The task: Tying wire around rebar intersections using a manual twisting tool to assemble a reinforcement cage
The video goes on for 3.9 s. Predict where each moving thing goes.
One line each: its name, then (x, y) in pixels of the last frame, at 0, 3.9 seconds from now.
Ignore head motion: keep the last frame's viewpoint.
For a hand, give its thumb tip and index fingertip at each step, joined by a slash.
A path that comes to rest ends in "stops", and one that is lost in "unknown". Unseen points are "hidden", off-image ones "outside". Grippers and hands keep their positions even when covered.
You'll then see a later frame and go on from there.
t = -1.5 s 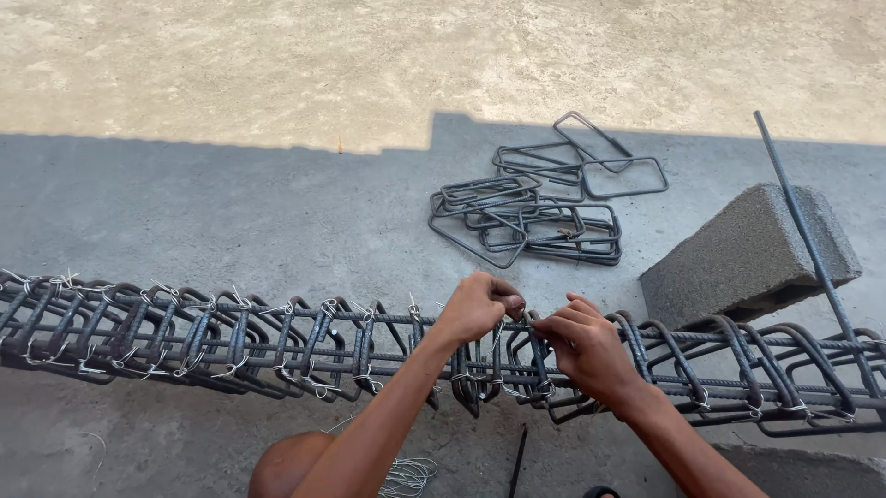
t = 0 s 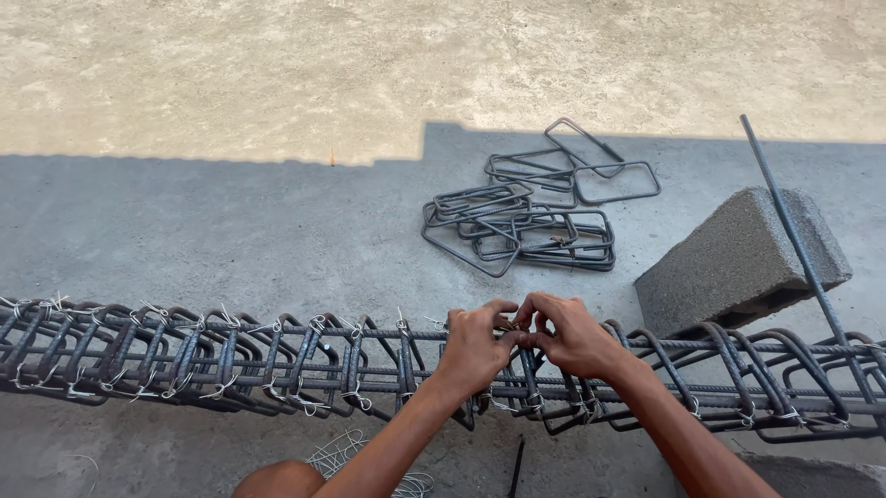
hooked metal wire twisting tool: (515, 474) (691, 390)
left hand: (527, 332)/(521, 307) (515, 333)/(498, 325)
right hand: (516, 342)/(520, 328) (821, 480)/(802, 432)

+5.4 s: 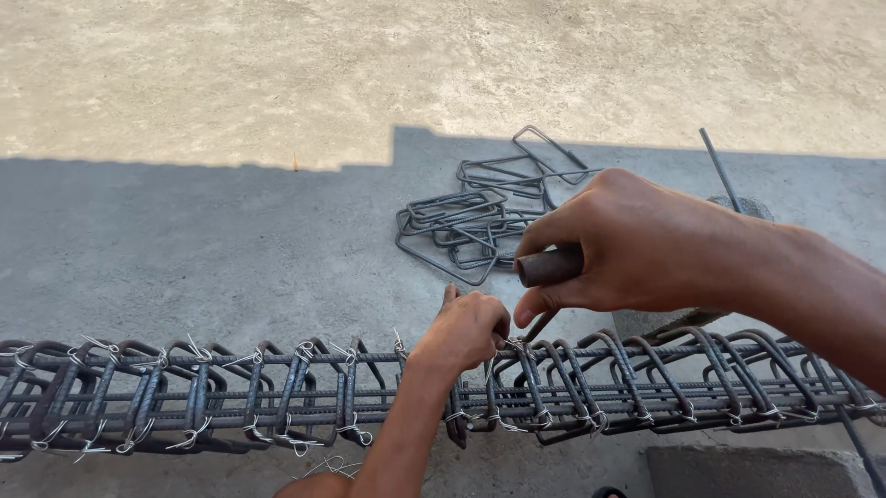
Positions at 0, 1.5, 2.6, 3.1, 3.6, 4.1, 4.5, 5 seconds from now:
hooked metal wire twisting tool: (548, 313) (479, 293) (466, 312) (480, 283) (507, 251) (574, 298) (582, 349) (578, 422)
short silver tie wire: (514, 343) (542, 358) stops
left hand: (489, 347)/(500, 343) (520, 305)/(505, 334) (514, 345)/(510, 351) (509, 347)/(514, 345) (505, 342)/(511, 346) (525, 374)/(516, 352) (537, 367)/(507, 353) (526, 350)/(512, 317)
right hand: (542, 322)/(560, 293) (468, 283)/(435, 239) (402, 336)/(393, 278) (414, 247)/(442, 225) (466, 186)/(497, 171) (549, 265)/(601, 276) (582, 360)/(666, 387) (596, 480)/(587, 490)

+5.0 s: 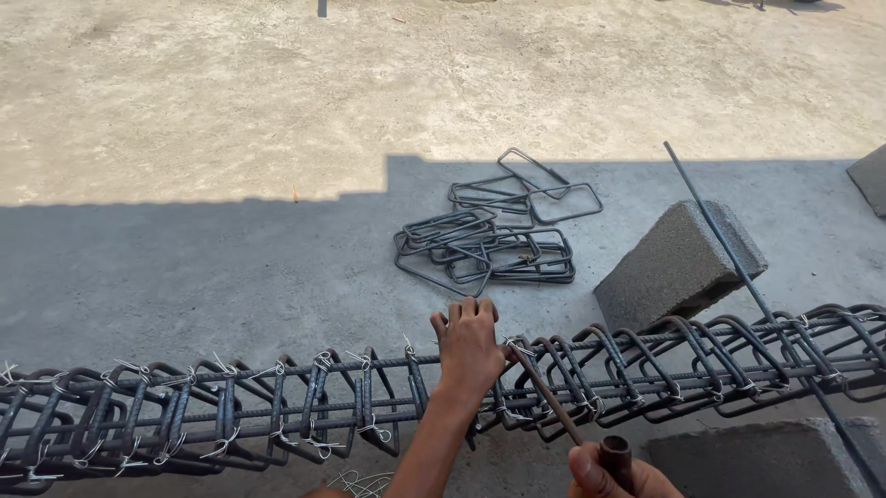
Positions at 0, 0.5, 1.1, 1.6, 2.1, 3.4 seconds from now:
hooked metal wire twisting tool: (558, 411) (556, 415) (478, 306) (465, 281) (459, 279) (529, 277)
left hand: (507, 350)/(492, 320) (572, 361)/(539, 395) (499, 347)/(484, 339) (508, 333)/(495, 323) (492, 281)/(480, 274) (529, 282)/(536, 309)
right hand: (577, 462)/(571, 474) (575, 479)/(547, 399) (431, 330)/(444, 287) (386, 255)/(429, 245) (387, 232)/(420, 230) (494, 238)/(535, 223)

